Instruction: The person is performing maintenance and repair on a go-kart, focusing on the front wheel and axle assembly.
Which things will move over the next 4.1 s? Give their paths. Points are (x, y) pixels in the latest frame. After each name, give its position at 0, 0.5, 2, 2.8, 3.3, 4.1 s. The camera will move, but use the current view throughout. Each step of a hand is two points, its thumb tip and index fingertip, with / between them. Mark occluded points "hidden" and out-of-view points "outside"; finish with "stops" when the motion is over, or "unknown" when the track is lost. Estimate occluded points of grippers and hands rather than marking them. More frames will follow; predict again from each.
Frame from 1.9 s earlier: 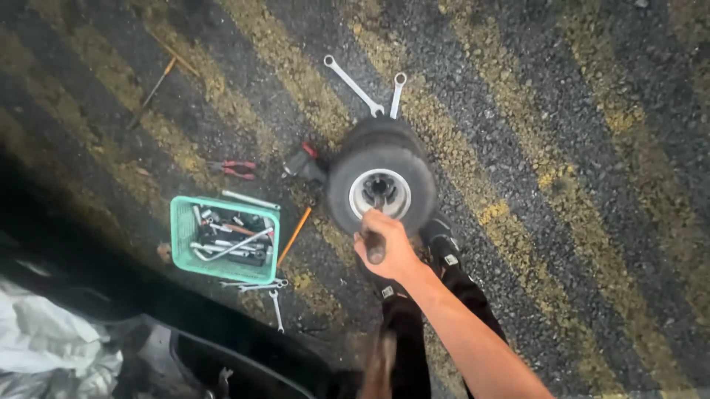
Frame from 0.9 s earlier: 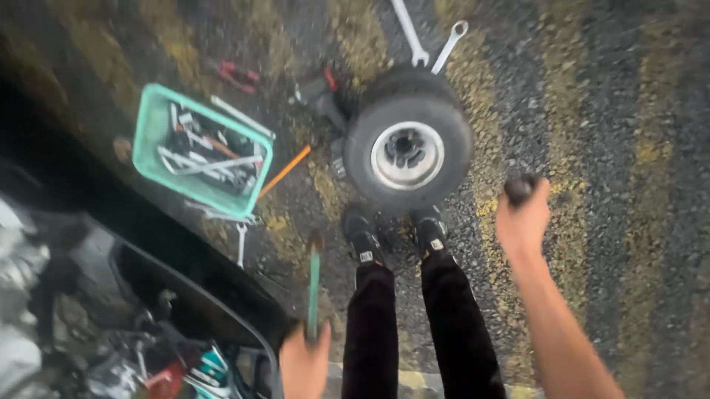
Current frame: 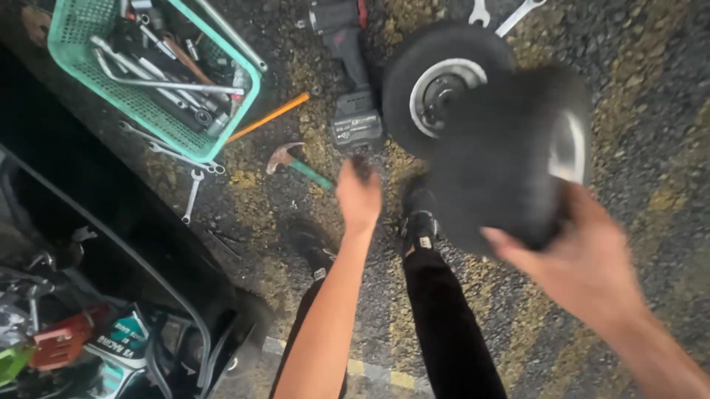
go-kart wheel with silver rim: (513, 161) (577, 182) (568, 187) stops
round metal wheel bearing: hidden (428, 123) (341, 375) outside outside outside
left hand: (372, 172)/(359, 161) (436, 134)/(417, 118) (361, 393)/(287, 372) outside outside outside
right hand: (493, 236)/(539, 196) (518, 203)/(566, 193) (379, 370)/(363, 344) outside outside outside

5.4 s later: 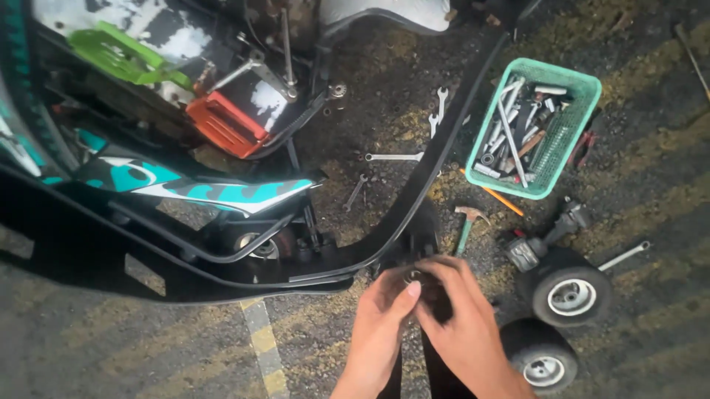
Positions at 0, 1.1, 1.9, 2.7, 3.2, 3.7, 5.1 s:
round metal wheel bearing: (416, 278) (463, 204) (404, 205) (364, 135) (299, 76) (322, 68) (392, 220)
steering spindle with stub axle: (262, 71) (238, 56) (234, 73) (269, 81) (272, 68) (270, 67) (275, 43)
left hand: (416, 287)/(422, 272) (290, 80)/(260, 72) (260, 82)/(264, 85) (290, 91)/(294, 84) (296, 88)/(299, 79) (298, 82)/(291, 55) (280, 65)/(255, 45)
right hand: (415, 301)/(424, 264) (449, 218)/(457, 202) (398, 209)/(403, 194) (349, 135)/(354, 130) (281, 78)/(295, 59) (301, 70)/(307, 64) (378, 214)/(373, 215)

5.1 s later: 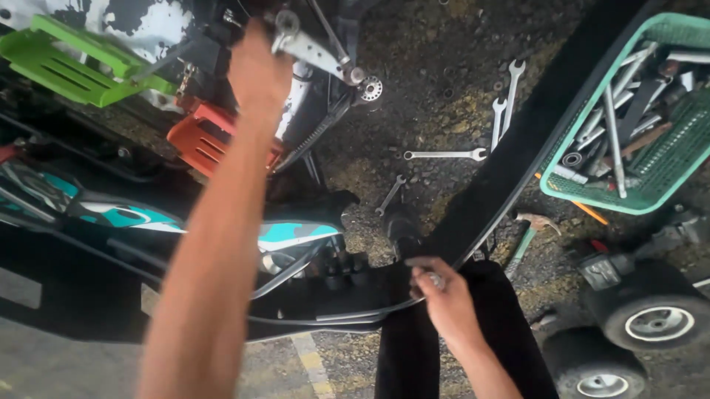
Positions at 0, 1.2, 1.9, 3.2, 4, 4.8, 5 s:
round metal wheel bearing: (434, 280) (428, 172) (430, 161) (398, 121) (416, 133) (413, 119) (419, 120)
steering spindle with stub axle: (293, 42) (332, 160) (356, 171) (342, 154) (347, 153) stops
left hand: (290, 59)/(255, 28) (318, 150)/(334, 147) (341, 163)/(363, 168) (332, 135)/(346, 168) (337, 139)/(355, 148) (342, 148)/(356, 139) (342, 150)/(363, 144)
right hand: (416, 272)/(408, 268) (442, 167)/(432, 149) (421, 164)/(430, 147) (416, 139)/(417, 106) (421, 141)/(416, 119) (418, 140)/(418, 109) (416, 139)/(421, 107)

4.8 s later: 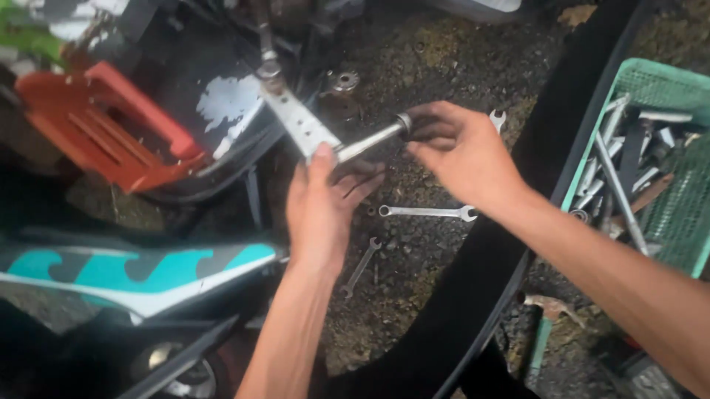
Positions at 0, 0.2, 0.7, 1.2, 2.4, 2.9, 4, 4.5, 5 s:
round metal wheel bearing: (404, 124) (412, 120) (418, 116) (414, 115) (344, 164) (301, 204) (337, 183) (314, 219) (315, 214)
steering spindle with stub axle: (325, 150) (331, 152) (337, 145) (334, 144) (297, 178) (288, 164) (297, 176) (303, 178) (304, 183)
left hand: (320, 145)/(337, 145) (320, 148)/(345, 149) (328, 143)/(347, 144) (326, 144)/(346, 140) (266, 168)/(305, 163) (262, 170)/(303, 170) (277, 166)/(304, 189) (274, 166)/(317, 178) (276, 169)/(305, 175)
right hand: (411, 146)/(407, 114) (409, 142)/(413, 107) (419, 140)/(420, 104) (415, 133)/(417, 102) (342, 198)/(326, 145) (310, 231)/(293, 186) (312, 217)/(308, 178) (321, 243)/(302, 195) (318, 237)/(309, 195)

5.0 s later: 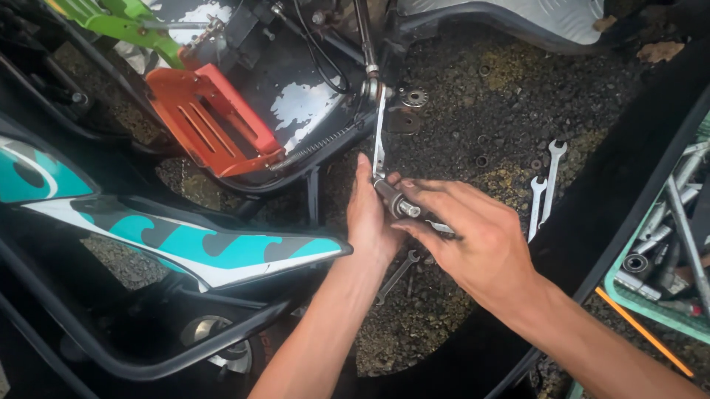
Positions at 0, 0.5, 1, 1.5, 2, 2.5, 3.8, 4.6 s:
round metal wheel bearing: (404, 206) (395, 205) (409, 207) (441, 197) (450, 188) (471, 184) (468, 193) (454, 187)
steering spindle with stub axle: (380, 177) (379, 174) (380, 179) (367, 170) (370, 174) (371, 174) (383, 168) (389, 172)
left hand: (356, 158)/(383, 169) (360, 161)/(387, 179) (363, 163)/(378, 171) (363, 157)/(367, 165) (369, 158)/(378, 167) (373, 158)/(377, 164) (392, 155)/(392, 165) (385, 158)/(399, 166)
right hand: (400, 230)/(404, 185) (390, 227)/(403, 193) (402, 225)/(418, 196) (461, 237)/(452, 186) (444, 213)/(454, 174) (467, 202)/(467, 171) (470, 200)/(471, 188) (474, 162)/(461, 216)

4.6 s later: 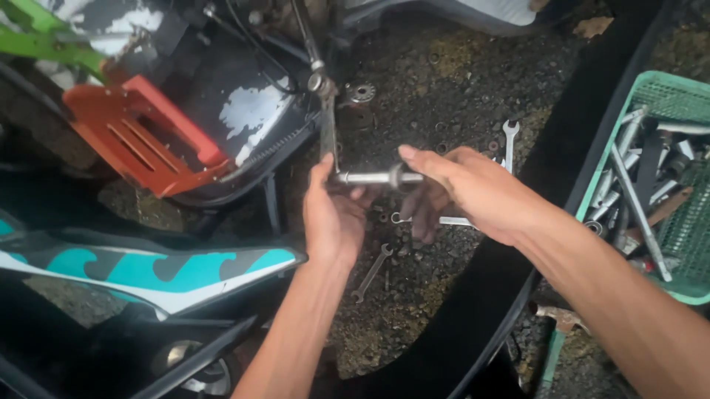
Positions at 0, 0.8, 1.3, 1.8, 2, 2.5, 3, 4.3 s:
round metal wheel bearing: (396, 177) (395, 182) (354, 168) (368, 158) (382, 163) (394, 164) (390, 169) (334, 163)
steering spindle with stub axle: (335, 172) (364, 146) (369, 135) (376, 125) (377, 131) (390, 131) (381, 132) (374, 123)
short dark metal punch: hidden hidden hidden hidden hidden (648, 279) (586, 338) (562, 286)
left hand: (328, 158)/(343, 164) (346, 153)/(378, 157) (355, 137)/(374, 148) (357, 121)/(380, 135) (361, 126)/(383, 129) (374, 126)/(393, 130) (367, 127)/(383, 133) (362, 111)/(372, 138)
right hand: (409, 150)/(408, 205) (418, 176)/(405, 174) (606, 359)/(614, 344) (616, 275)/(642, 268) (611, 263)/(638, 258) (642, 294)/(629, 279) (571, 346)/(572, 335) (681, 272)/(696, 249)

